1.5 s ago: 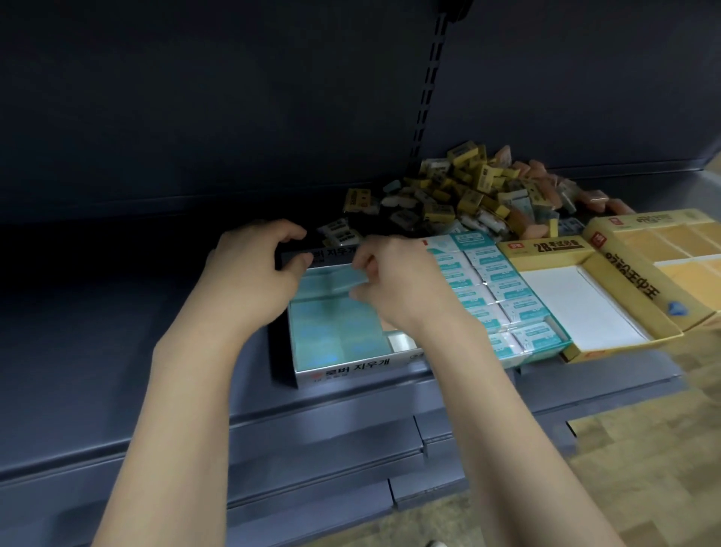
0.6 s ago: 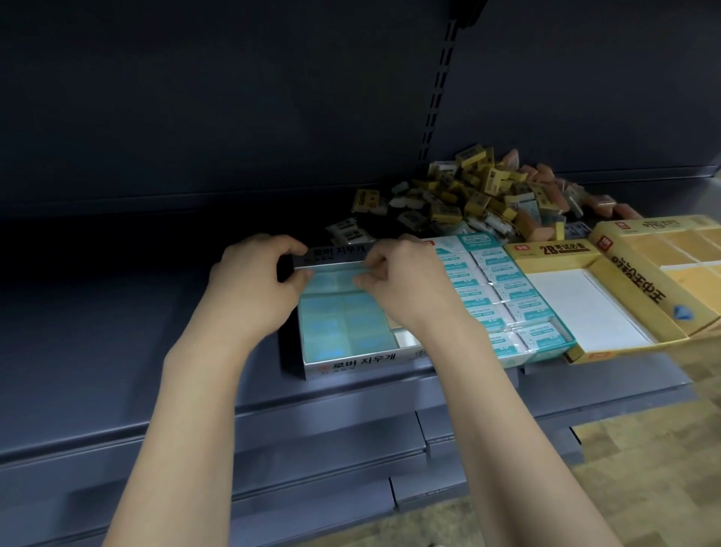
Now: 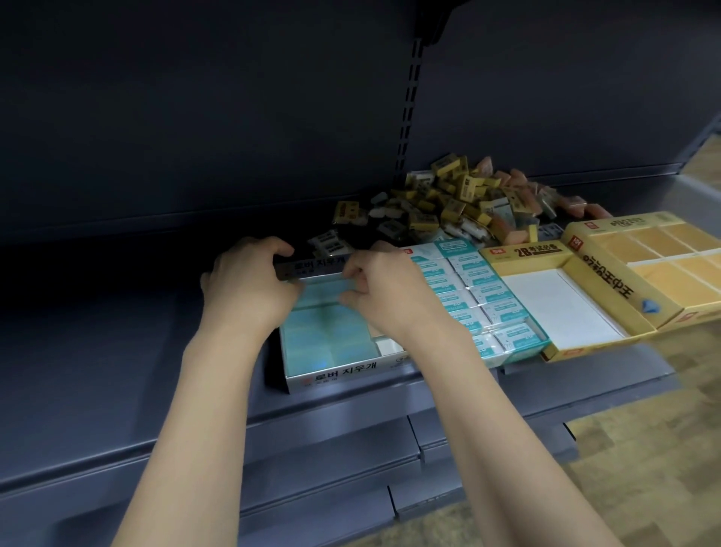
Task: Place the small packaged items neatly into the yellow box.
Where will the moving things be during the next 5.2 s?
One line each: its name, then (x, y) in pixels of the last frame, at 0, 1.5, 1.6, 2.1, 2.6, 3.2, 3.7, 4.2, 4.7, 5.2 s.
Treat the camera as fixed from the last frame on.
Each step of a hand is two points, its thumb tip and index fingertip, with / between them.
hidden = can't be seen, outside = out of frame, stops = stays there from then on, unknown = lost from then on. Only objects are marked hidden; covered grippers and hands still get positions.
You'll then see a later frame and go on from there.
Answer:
light blue eraser: hidden (401, 174) (412, 170) (411, 180) (369, 230) (298, 266) (281, 285) (265, 289) (303, 317) (307, 321)
light blue eraser: hidden (474, 221) (472, 222) (445, 227) (411, 234) (376, 262) (347, 294) (342, 298) (340, 309) (342, 306)
left hand: (299, 276)/(291, 244) (385, 202)/(394, 174) (401, 183)/(400, 164) (390, 197)/(397, 162) (342, 240)/(365, 223) (288, 269)/(297, 246) (277, 286)/(285, 265) (272, 306)/(261, 305) (283, 317)/(306, 309) (302, 326)/(299, 323)
right hand: (343, 292)/(344, 272) (483, 243)/(461, 220) (468, 240)/(451, 221) (435, 239)/(432, 230) (410, 233)/(397, 228) (367, 260)/(343, 243) (350, 289)/(341, 281) (346, 294)/(339, 285) (337, 296)/(330, 287) (342, 307)/(335, 286)

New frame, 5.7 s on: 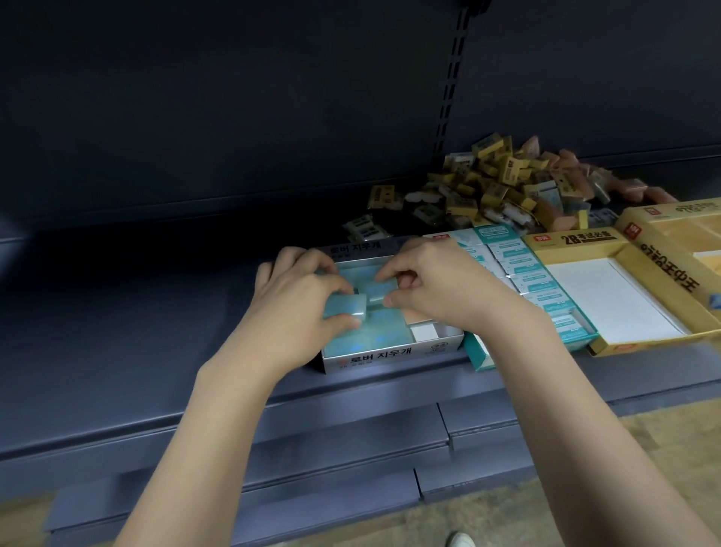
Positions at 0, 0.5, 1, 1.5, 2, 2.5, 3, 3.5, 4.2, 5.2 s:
light blue eraser: (346, 306) (328, 281) (344, 293) (340, 299) stops
light blue eraser: hidden hidden hidden hidden hidden hidden hidden hidden (600, 186) (549, 169)
left hand: (365, 312)/(359, 282) (339, 261)/(332, 258) (331, 269)/(342, 261) (349, 298)/(350, 275) (337, 293)/(334, 293) (396, 266)/(398, 258) (574, 199)/(570, 182) (635, 178)/(617, 183) (595, 202)/(577, 182) (529, 177)/(547, 164)
right hand: (379, 295)/(368, 271) (371, 296)/(364, 279) (373, 295)/(365, 278) (374, 295)/(367, 278) (377, 297)/(377, 279) (427, 262)/(411, 258) (613, 214)/(584, 213) (666, 181)/(630, 177) (608, 194)/(576, 170) (557, 163)/(535, 157)

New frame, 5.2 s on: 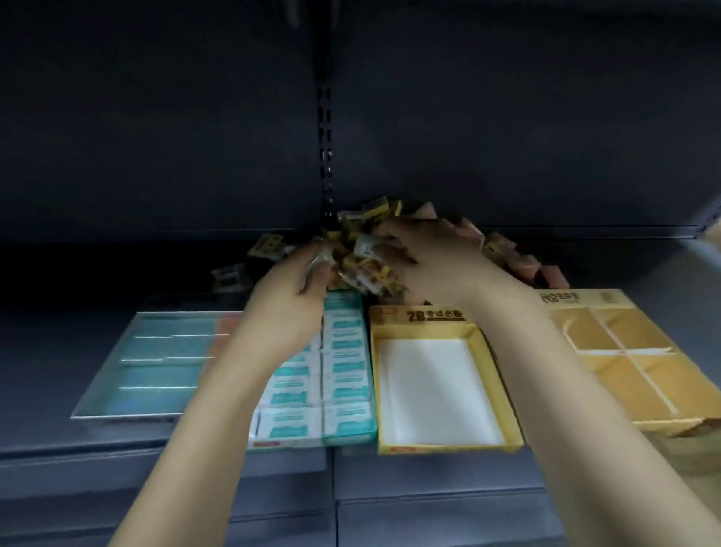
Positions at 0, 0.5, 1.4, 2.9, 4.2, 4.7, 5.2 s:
light blue eraser: (317, 265) (171, 312) (128, 353) (140, 374) stops
light blue eraser: (376, 245) (234, 337) (201, 352) (175, 378) (184, 373) (182, 368) (182, 368)
left hand: (329, 254)/(353, 242) (165, 315)/(183, 271) (127, 353)/(136, 326) (138, 379)/(147, 322) (118, 347)/(121, 337) (114, 347)/(123, 335) (111, 348)/(128, 328)
right hand: (376, 240)/(370, 231) (225, 342)/(220, 321) (195, 366)/(181, 332) (176, 376)/(172, 368) (185, 380)/(197, 363) (194, 382)/(206, 356) (201, 372)/(215, 343)

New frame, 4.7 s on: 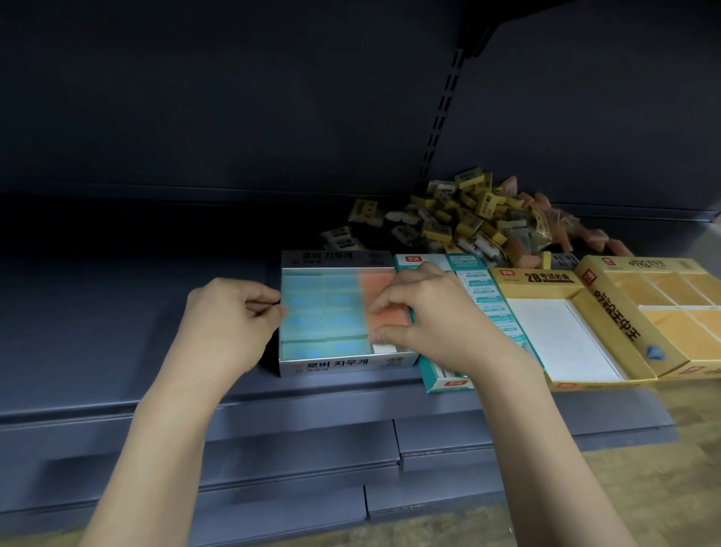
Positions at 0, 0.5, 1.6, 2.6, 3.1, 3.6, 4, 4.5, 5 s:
pink eraser: hidden hidden hidden hidden (588, 231) (598, 226) (607, 232) (599, 230) (554, 230)
left hand: (280, 299)/(281, 289) (278, 300)/(288, 281) (488, 256)/(492, 237) (540, 238)/(523, 214) (529, 239)/(519, 223) (545, 243)/(528, 237) (530, 246)/(531, 241) (555, 224)/(554, 211) (529, 256)/(505, 215)
right hand: (363, 332)/(364, 309) (366, 324)/(368, 297) (546, 258)/(525, 260) (574, 244)/(554, 218) (586, 233)/(579, 211) (600, 233)/(588, 218) (609, 230)/(596, 224) (603, 238)/(589, 238) (549, 237)/(536, 219)

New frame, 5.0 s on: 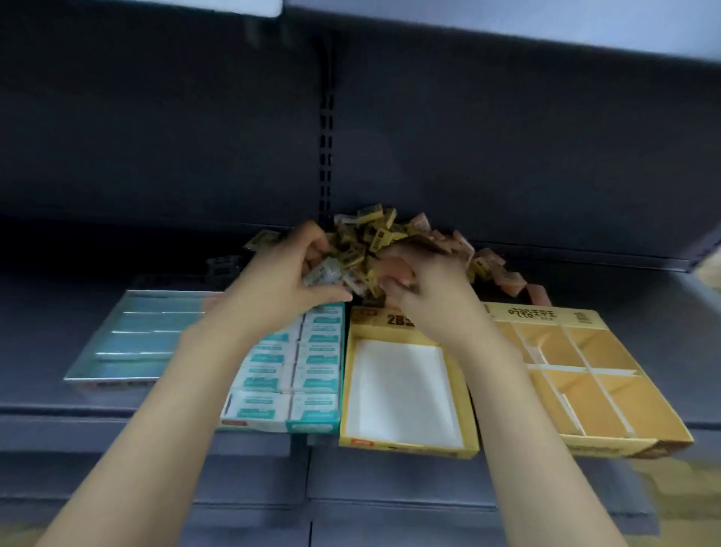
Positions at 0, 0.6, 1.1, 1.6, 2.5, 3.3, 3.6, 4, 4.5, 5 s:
light blue eraser: (323, 273) (32, 316) (21, 336) (22, 333) (48, 317) (74, 366) (79, 364) (85, 363) hidden hidden
pink eraser: (393, 271) (236, 315) (206, 331) (201, 331) (220, 310) (220, 315) (224, 315) (240, 301) (226, 297) (225, 303)
left hand: (354, 296)/(328, 252) (106, 314)/(120, 281) (100, 350)/(95, 313) (86, 327)/(107, 302) (111, 319)/(123, 286) (81, 374)/(93, 376) (95, 346)/(101, 364) (123, 348)/(123, 331) (137, 325)/(147, 305) (137, 325)/(164, 306)
right hand: (385, 277)/(377, 258) (223, 324)/(202, 317) (189, 340)/(171, 330) (178, 337)/(174, 328) (219, 320)/(196, 296) (214, 321)/(201, 301) (217, 320)/(204, 301) (230, 298)/(218, 259) (209, 287)/(199, 278) (206, 301)/(203, 292)

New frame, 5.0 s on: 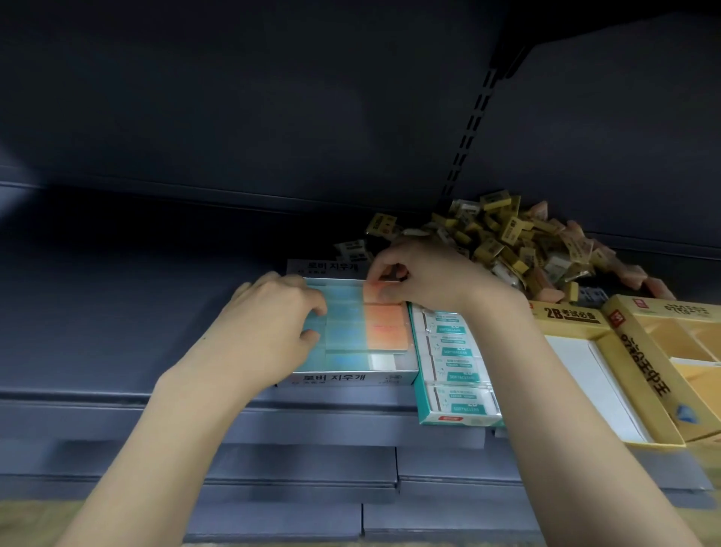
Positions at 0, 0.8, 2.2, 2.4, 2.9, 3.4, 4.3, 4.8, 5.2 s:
pink eraser: hidden hidden (551, 282) (551, 282) (551, 279) (552, 273) (549, 267) (424, 284) (378, 275)
pink eraser: (659, 290) hidden (693, 292) (687, 287) (690, 283) (692, 280) (671, 246) (509, 286) (466, 300)
left hand: (319, 315)/(334, 295) (543, 277)/(543, 258) (568, 249)/(577, 246) (541, 247)/(547, 241) (568, 285)/(555, 260) (556, 278)/(561, 259) (561, 285)/(555, 247) (428, 295)/(454, 279) (385, 296)/(401, 271)
right hand: (373, 290)/(364, 280) (575, 248)/(543, 240) (667, 288)/(647, 257) (671, 292)/(656, 277) unknown

